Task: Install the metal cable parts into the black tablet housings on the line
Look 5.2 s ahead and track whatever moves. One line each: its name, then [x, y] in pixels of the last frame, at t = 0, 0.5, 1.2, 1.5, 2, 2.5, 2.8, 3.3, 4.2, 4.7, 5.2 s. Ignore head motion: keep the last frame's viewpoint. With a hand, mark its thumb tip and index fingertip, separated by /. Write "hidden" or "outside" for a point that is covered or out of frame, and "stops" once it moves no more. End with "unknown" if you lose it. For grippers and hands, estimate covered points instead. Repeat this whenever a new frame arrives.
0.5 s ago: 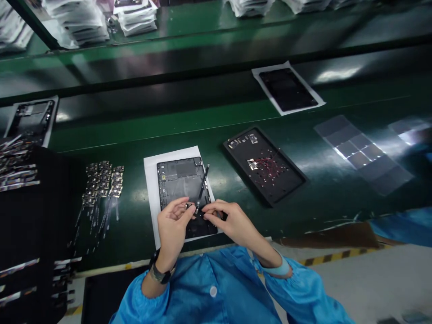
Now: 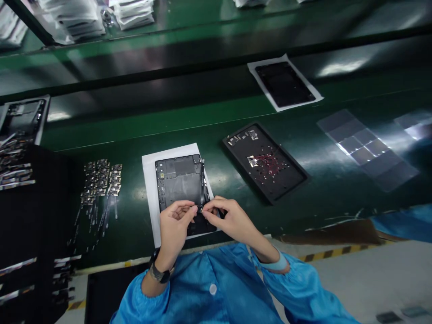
black tablet housing on white sheet: [184, 193] [184, 193] [184, 193] [184, 193] [184, 193] [184, 193] [184, 193] [184, 193] [183, 197] [156, 112] [137, 99]
black tablet housing on white sheet: [285, 84] [285, 84] [285, 84] [285, 84] [285, 84] [285, 84] [285, 84] [285, 84] [285, 84] [232, 84] [212, 87]
metal part with flex cable: [200, 207] [202, 211] [201, 210] [201, 210] [201, 210] [199, 208] [200, 208] [199, 208] [193, 208] [163, 121] hidden
left hand: [197, 206]/[194, 204] [199, 210]/[197, 206] [200, 210]/[195, 206] [201, 209]/[197, 206] [201, 208]/[197, 205] [202, 212]/[196, 198] [202, 211]/[199, 197] [200, 212]/[199, 199] [168, 159]/[169, 157] [151, 80]/[147, 78] [150, 77]/[153, 76]
right hand: [204, 212]/[201, 216] [205, 215]/[206, 222] [205, 214]/[205, 222] [205, 215]/[206, 224] [205, 214]/[205, 221] [205, 206]/[201, 215] [206, 207]/[203, 217] [205, 208]/[203, 219] [238, 117]/[234, 118] [253, 101]/[255, 105] [226, 113]/[236, 119]

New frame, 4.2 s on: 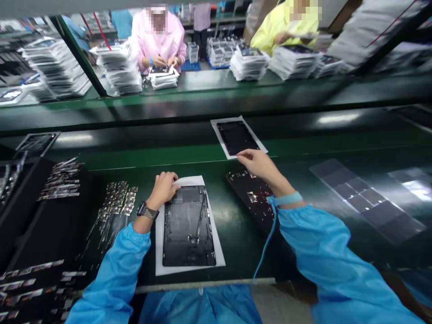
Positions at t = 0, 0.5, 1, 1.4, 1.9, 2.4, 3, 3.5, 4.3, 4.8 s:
black tablet housing on white sheet: [188, 223] [172, 147] [163, 140] [150, 147] stops
black tablet housing on white sheet: [238, 137] [233, 138] [220, 143] [191, 217] stops
metal part with flex cable: [196, 236] [177, 154] hidden hidden hidden hidden hidden hidden hidden hidden
metal part with flex cable: hidden hidden hidden hidden [122, 213] [131, 221] [173, 217] [214, 214] [201, 222] [189, 224]
left hand: [178, 186]/[178, 184] [172, 124]/[169, 122] [173, 125]/[175, 124] [109, 229]/[114, 223] [123, 212]/[117, 214] [134, 221]/[125, 216] [171, 216]/[172, 214] [220, 214]/[223, 213] [204, 220]/[209, 221] [190, 222]/[195, 222]
right hand: [239, 158]/[236, 158] [252, 145]/[254, 148] [228, 154]/[236, 160] [212, 239]/[211, 229] [269, 208]/[261, 204] [249, 192]/[248, 193] [279, 174]/[279, 176] [256, 191]/[255, 190] [216, 216]/[212, 204] [208, 225]/[201, 225]

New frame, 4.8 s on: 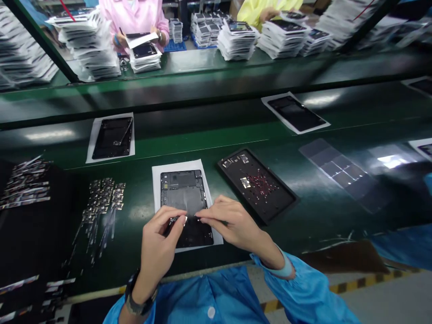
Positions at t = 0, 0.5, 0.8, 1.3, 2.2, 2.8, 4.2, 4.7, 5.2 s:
metal part with flex cable: [182, 218] [189, 220] [190, 219] [189, 220] [191, 221] [185, 213] [177, 216] [152, 217] [182, 223]
left hand: [183, 216]/[189, 215] [187, 220]/[185, 213] [188, 220]/[184, 215] [188, 220]/[185, 215] [190, 220]/[188, 215] [186, 215]/[181, 204] [177, 219]/[179, 215] [156, 213]/[146, 210] [182, 223]/[172, 208]
right hand: [202, 217]/[194, 218] [194, 222]/[195, 233] [196, 222]/[196, 233] [195, 222]/[194, 232] [196, 221]/[196, 232] [190, 215]/[188, 220] [205, 207]/[201, 214] [199, 224]/[198, 229] [201, 229]/[197, 233]

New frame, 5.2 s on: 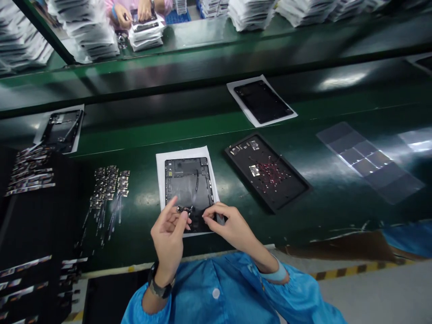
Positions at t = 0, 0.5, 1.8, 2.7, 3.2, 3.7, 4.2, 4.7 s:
black tablet housing on white sheet: [190, 193] [190, 193] [190, 193] [190, 193] [185, 187] [157, 119] [109, 125] [109, 125]
black tablet housing on white sheet: [262, 100] [262, 100] [262, 100] [262, 100] [230, 104] [223, 101] [199, 199] [197, 199]
metal part with flex cable: [187, 211] [199, 215] [199, 216] [188, 218] [185, 208] [157, 135] hidden hidden
left hand: [187, 211]/[178, 196] [198, 214]/[196, 209] [200, 219]/[200, 206] [184, 209]/[181, 206] [173, 146]/[172, 147] [149, 94]/[145, 90] [134, 132]/[126, 133] [133, 132]/[128, 134]
right hand: [206, 217]/[203, 220] [206, 218]/[205, 223] [206, 216]/[204, 224] [223, 177]/[217, 180] [250, 110]/[255, 112] [236, 113]/[242, 120] [221, 217]/[219, 216] [283, 166]/[277, 165]

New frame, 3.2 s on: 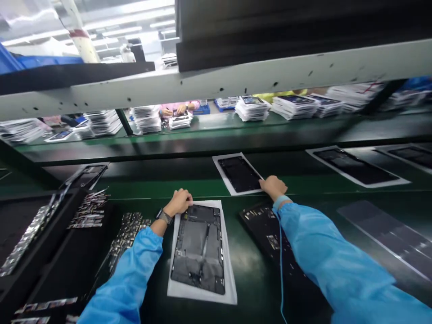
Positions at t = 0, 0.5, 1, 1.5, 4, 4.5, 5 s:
black tablet housing on white sheet: [199, 247] [181, 175] [144, 185] stops
black tablet housing on white sheet: [240, 174] [234, 173] [212, 264] stops
metal part with flex cable: [196, 274] [178, 189] hidden hidden hidden hidden hidden
metal part with flex cable: hidden hidden hidden hidden [148, 215] [198, 259] [199, 260]
left hand: [191, 201]/[190, 202] [177, 158]/[175, 155] [161, 185]/[155, 184] [160, 185]/[156, 185] [143, 217]/[147, 209] [198, 257]/[194, 250] [198, 257]/[195, 251]
right hand: [259, 180]/[264, 182] [246, 182]/[252, 189] [236, 295]/[235, 295] [302, 242]/[295, 240] unknown

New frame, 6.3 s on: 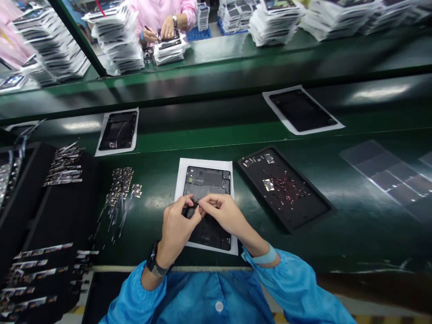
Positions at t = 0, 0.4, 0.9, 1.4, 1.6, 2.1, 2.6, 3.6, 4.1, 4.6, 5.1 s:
metal part with flex cable: [194, 204] [194, 205] [163, 208] [209, 216] [210, 218] [212, 219] [216, 223] stops
left hand: [196, 207]/[193, 206] [196, 208]/[194, 207] [163, 199]/[156, 195] [204, 214]/[203, 208] [206, 214]/[205, 210] [207, 215]/[204, 211] [212, 218]/[213, 215] [214, 227]/[219, 214] [216, 226]/[218, 213] [214, 225]/[218, 214] [215, 228]/[215, 217]
right hand: [197, 202]/[198, 210] [197, 203]/[198, 211] [220, 215]/[221, 215] [219, 218]/[217, 225] [219, 223]/[217, 228] [222, 223]/[217, 229] [219, 227]/[220, 234] [219, 227]/[219, 231] [221, 222]/[219, 233] stops

